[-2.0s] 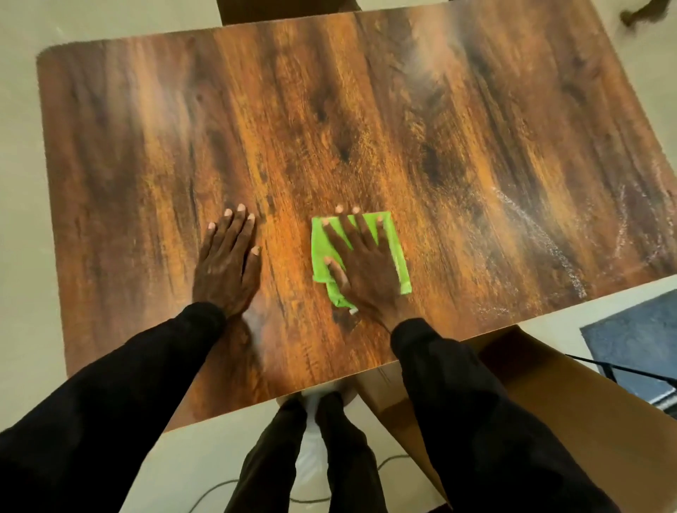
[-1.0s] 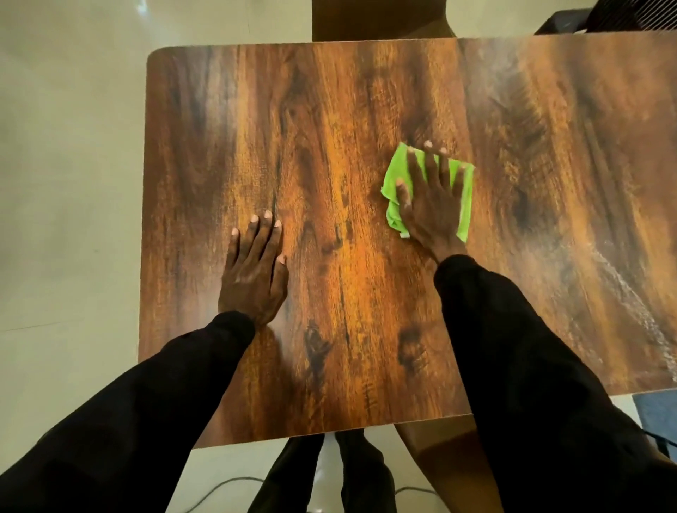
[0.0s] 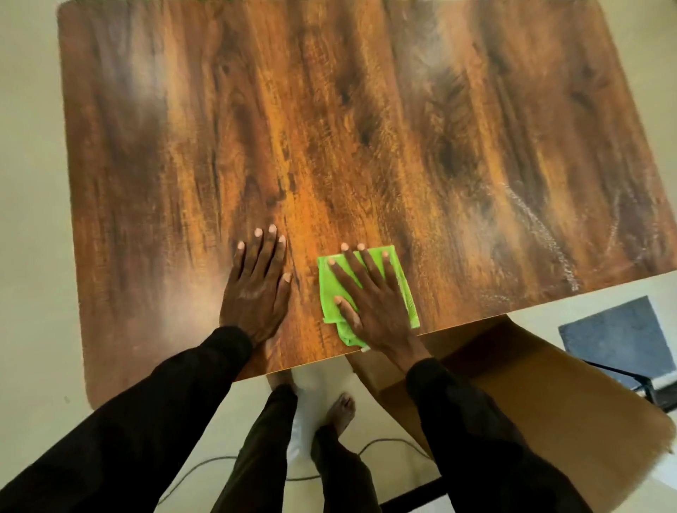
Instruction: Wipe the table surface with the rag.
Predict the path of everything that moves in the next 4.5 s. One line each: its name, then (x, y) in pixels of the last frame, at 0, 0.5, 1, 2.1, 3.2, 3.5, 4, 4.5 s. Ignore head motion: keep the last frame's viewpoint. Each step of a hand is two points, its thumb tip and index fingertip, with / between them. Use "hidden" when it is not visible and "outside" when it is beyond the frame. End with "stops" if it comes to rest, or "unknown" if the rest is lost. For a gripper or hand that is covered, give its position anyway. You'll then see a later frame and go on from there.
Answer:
green cleaning rag: (366, 295) (411, 282) (457, 269) (496, 257) (486, 222) (511, 223) (481, 212) (451, 271)

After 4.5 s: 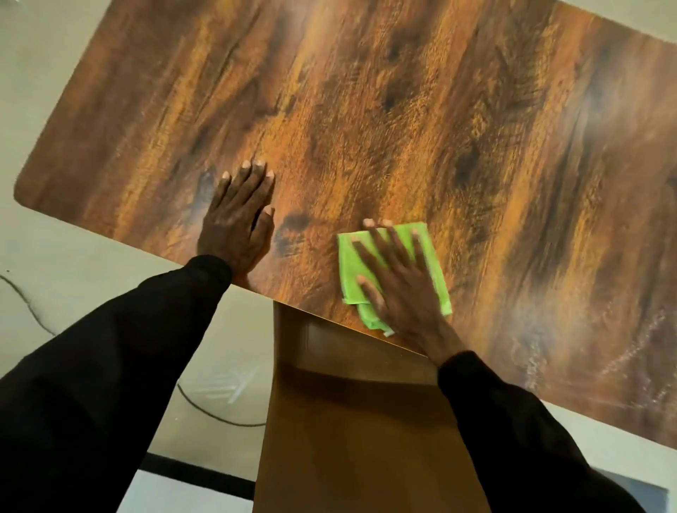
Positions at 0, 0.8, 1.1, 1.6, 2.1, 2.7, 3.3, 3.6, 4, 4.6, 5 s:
green cleaning rag: (392, 275) (462, 270) (416, 317) (476, 288) (531, 308) (530, 305) (532, 275) (572, 302) (522, 287) (499, 269) (514, 264)
left hand: (264, 204)/(264, 170) (274, 212)/(272, 176) (335, 245)/(340, 206) (389, 262)/(393, 223) (424, 270)/(429, 230) (455, 266)/(459, 230) (449, 260)/(449, 224) (448, 259)/(448, 224) (446, 259)/(449, 225) (411, 256)/(412, 222) (331, 235)/(324, 200)
right hand: (368, 268)/(370, 229) (430, 252)/(448, 217) (386, 313)/(390, 271) (451, 284)/(463, 246) (506, 294)/(524, 258) (504, 299)/(513, 258) (503, 271)/(507, 232) (543, 285)/(548, 247) (494, 288)/(502, 248) (467, 269)/(470, 229) (478, 252)/(483, 213)

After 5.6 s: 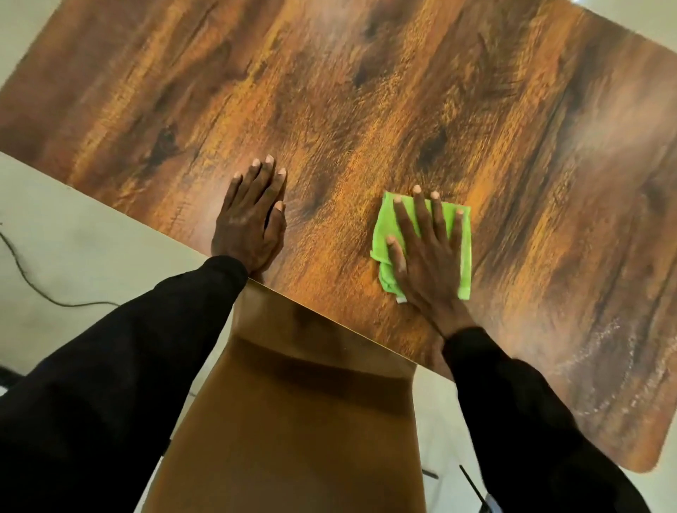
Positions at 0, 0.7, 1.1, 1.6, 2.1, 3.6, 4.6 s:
green cleaning rag: (423, 246) (455, 265) (522, 301) (511, 354) (554, 394) (607, 388) (603, 341)
left hand: (275, 201)/(274, 167) (277, 202)/(276, 169) (382, 257)/(381, 219) (407, 265)/(406, 228) (468, 299)/(467, 262) (476, 305)/(480, 269) (485, 328)/(471, 292)
right hand: (387, 232)/(398, 194) (428, 252)/(443, 216) (496, 285)/(511, 250) (488, 342)/(493, 301) (523, 382)/(531, 341) (578, 391)/(576, 347) (569, 342)/(569, 301)

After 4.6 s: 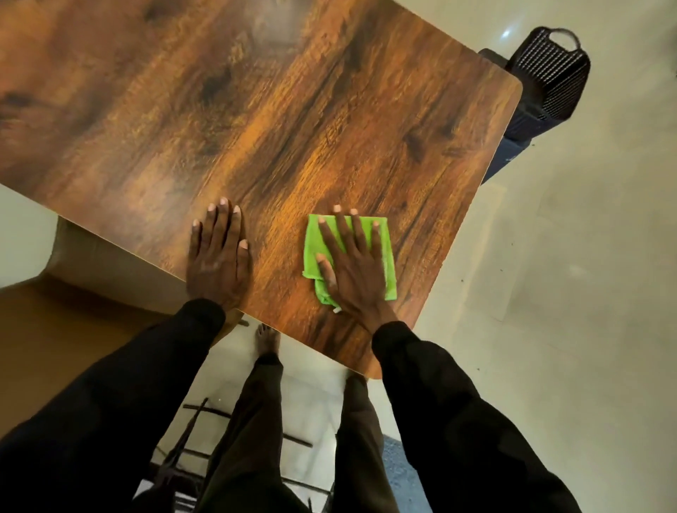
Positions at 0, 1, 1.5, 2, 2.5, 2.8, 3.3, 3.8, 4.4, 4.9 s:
green cleaning rag: (349, 260) (427, 233) (421, 218) (422, 230) (415, 207) (422, 122) (434, 109) (440, 88) (408, 59) (404, 76)
left hand: (238, 243)/(228, 210) (281, 267)/(259, 240) (280, 266)/(258, 239) (279, 265)/(255, 239) (281, 266)/(253, 244) (299, 255)/(267, 242) (331, 242)/(299, 232) (332, 239)/(299, 232) (348, 191)/(318, 179) (364, 172)/(337, 161)
right hand: (319, 260)/(323, 225) (398, 230)/(392, 197) (396, 223)/(384, 192) (399, 234)/(380, 207) (398, 225)/(373, 203) (399, 134)/(383, 108) (415, 119)/(396, 95) (415, 93)/(397, 69) (385, 75)/(364, 49) (390, 93)/(363, 73)

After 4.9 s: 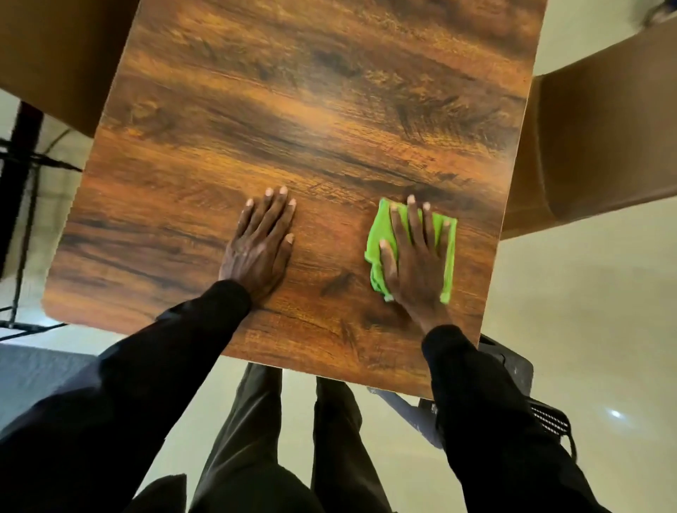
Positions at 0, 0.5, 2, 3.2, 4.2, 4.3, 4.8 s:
green cleaning rag: (411, 251) (431, 273) (199, 255) (186, 224) (205, 176) (236, 152) (273, 236)
left hand: (285, 233)/(286, 198) (294, 247)/(294, 213) (115, 264)/(88, 235) (113, 266)/(68, 242) (122, 227)/(108, 196) (124, 226)/(106, 194) (130, 228)/(108, 194)
right hand: (387, 240)/(400, 206) (403, 254)/(412, 221) (175, 279)/(144, 245) (153, 238)/(131, 199) (177, 189)/(159, 154) (199, 151)/(194, 114) (246, 251)/(226, 215)

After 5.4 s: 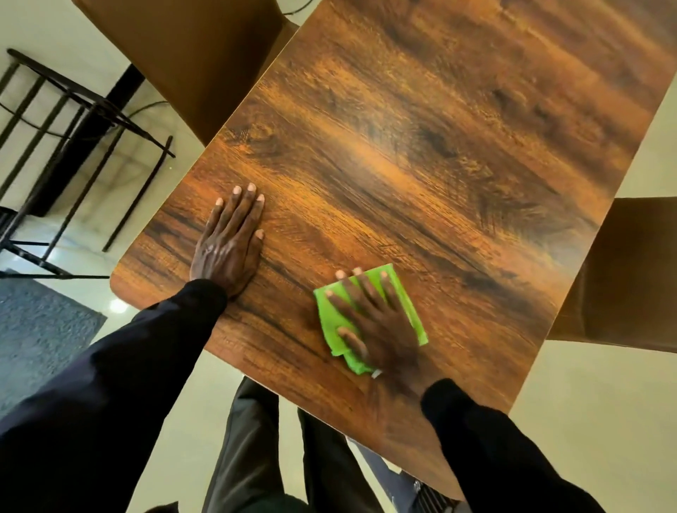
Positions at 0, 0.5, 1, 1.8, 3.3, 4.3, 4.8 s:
green cleaning rag: (369, 317) (366, 354) (396, 306) (394, 174) (269, 267) (311, 273) (300, 199)
left hand: (256, 229)/(254, 194) (263, 240)/(254, 204) (301, 246)/(299, 210) (280, 214)/(267, 177) (168, 260)/(163, 225) (209, 214)/(199, 180) (212, 211)/(201, 176)
right hand: (339, 322)/(333, 284) (345, 357)/(340, 317) (367, 309)/(365, 269) (367, 166)/(374, 131) (233, 262)/(228, 224) (286, 266)/(280, 228) (271, 211)/(257, 175)

